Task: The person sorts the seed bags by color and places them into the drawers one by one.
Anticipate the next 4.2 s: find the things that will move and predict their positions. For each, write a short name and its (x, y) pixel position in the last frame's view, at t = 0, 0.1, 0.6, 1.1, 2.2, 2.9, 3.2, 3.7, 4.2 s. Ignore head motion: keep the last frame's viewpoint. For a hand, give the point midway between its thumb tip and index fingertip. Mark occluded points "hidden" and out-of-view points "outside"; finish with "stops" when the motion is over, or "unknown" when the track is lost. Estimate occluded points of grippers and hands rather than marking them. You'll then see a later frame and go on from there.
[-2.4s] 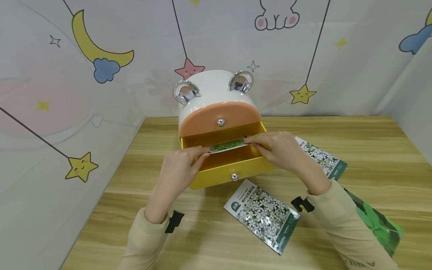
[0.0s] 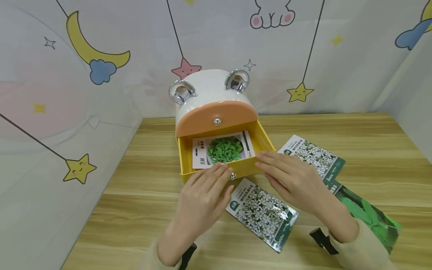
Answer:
green seed packet with leaf picture: (365, 215) (365, 215) (365, 215) (365, 215) (365, 215) (365, 215) (365, 215) (349, 210) (350, 211)
left hand: (228, 177) (231, 178) (243, 187) (260, 198) (291, 209) (315, 216) (323, 219) (327, 215) (330, 216)
right hand: (256, 169) (257, 172) (265, 183) (281, 197) (309, 220) (322, 224) (334, 223) (339, 223) (338, 224)

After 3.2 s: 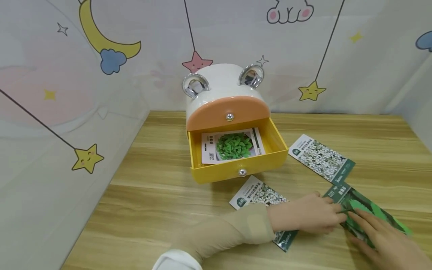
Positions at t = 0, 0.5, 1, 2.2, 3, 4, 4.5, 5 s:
green seed packet with leaf picture: (365, 212) (366, 214) (366, 215) (367, 215) (371, 213) (372, 222) (368, 218) (366, 214)
left hand: (331, 220) (335, 216) (338, 217) (335, 217) (336, 211) (343, 207) (334, 207) (328, 207)
right hand: (342, 225) (346, 225) (345, 225) (357, 230) (366, 232) (386, 233) unknown

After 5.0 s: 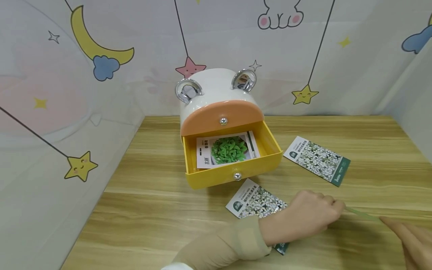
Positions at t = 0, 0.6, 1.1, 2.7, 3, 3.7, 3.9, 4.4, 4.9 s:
green seed packet with leaf picture: (358, 213) (351, 207) (338, 197) (303, 179) (293, 177) (273, 169) (265, 167) (248, 161) (238, 156)
left hand: (323, 207) (314, 200) (302, 195) (267, 185) (258, 187) (240, 180) (235, 177) (219, 171) (212, 164)
right hand: (373, 239) (386, 216) (374, 207) unknown

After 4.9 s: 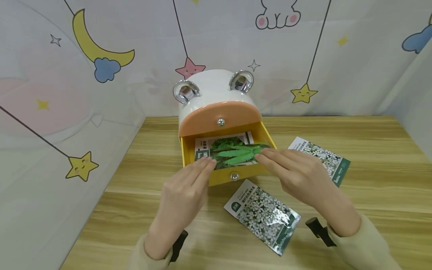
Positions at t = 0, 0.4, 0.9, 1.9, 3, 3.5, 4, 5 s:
green seed packet with leaf picture: (233, 156) (227, 153) (225, 151) (221, 149) stops
left hand: (207, 164) (206, 161) (204, 154) (204, 151) (193, 140) (189, 132) (186, 123) (187, 115)
right hand: (260, 157) (257, 152) (248, 147) (239, 144) (240, 171) (230, 182) stops

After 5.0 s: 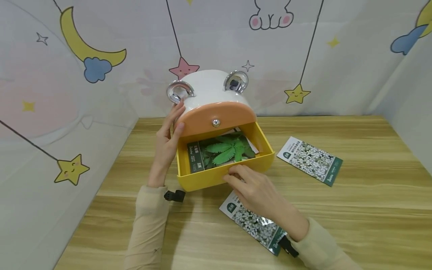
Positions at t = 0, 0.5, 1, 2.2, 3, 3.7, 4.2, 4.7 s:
yellow drawer with silver knob: (225, 164) (225, 164) (225, 163) (222, 159) (221, 152) (219, 150) (219, 148) (218, 146)
right hand: (223, 181) (224, 180) (223, 179) (221, 173) (218, 167) (216, 163) (216, 160) (217, 155)

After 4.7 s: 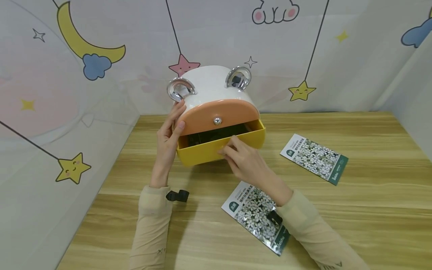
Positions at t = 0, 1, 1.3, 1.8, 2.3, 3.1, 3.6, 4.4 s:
right hand: (218, 154) (217, 149) (216, 147) (215, 146) (215, 144) stops

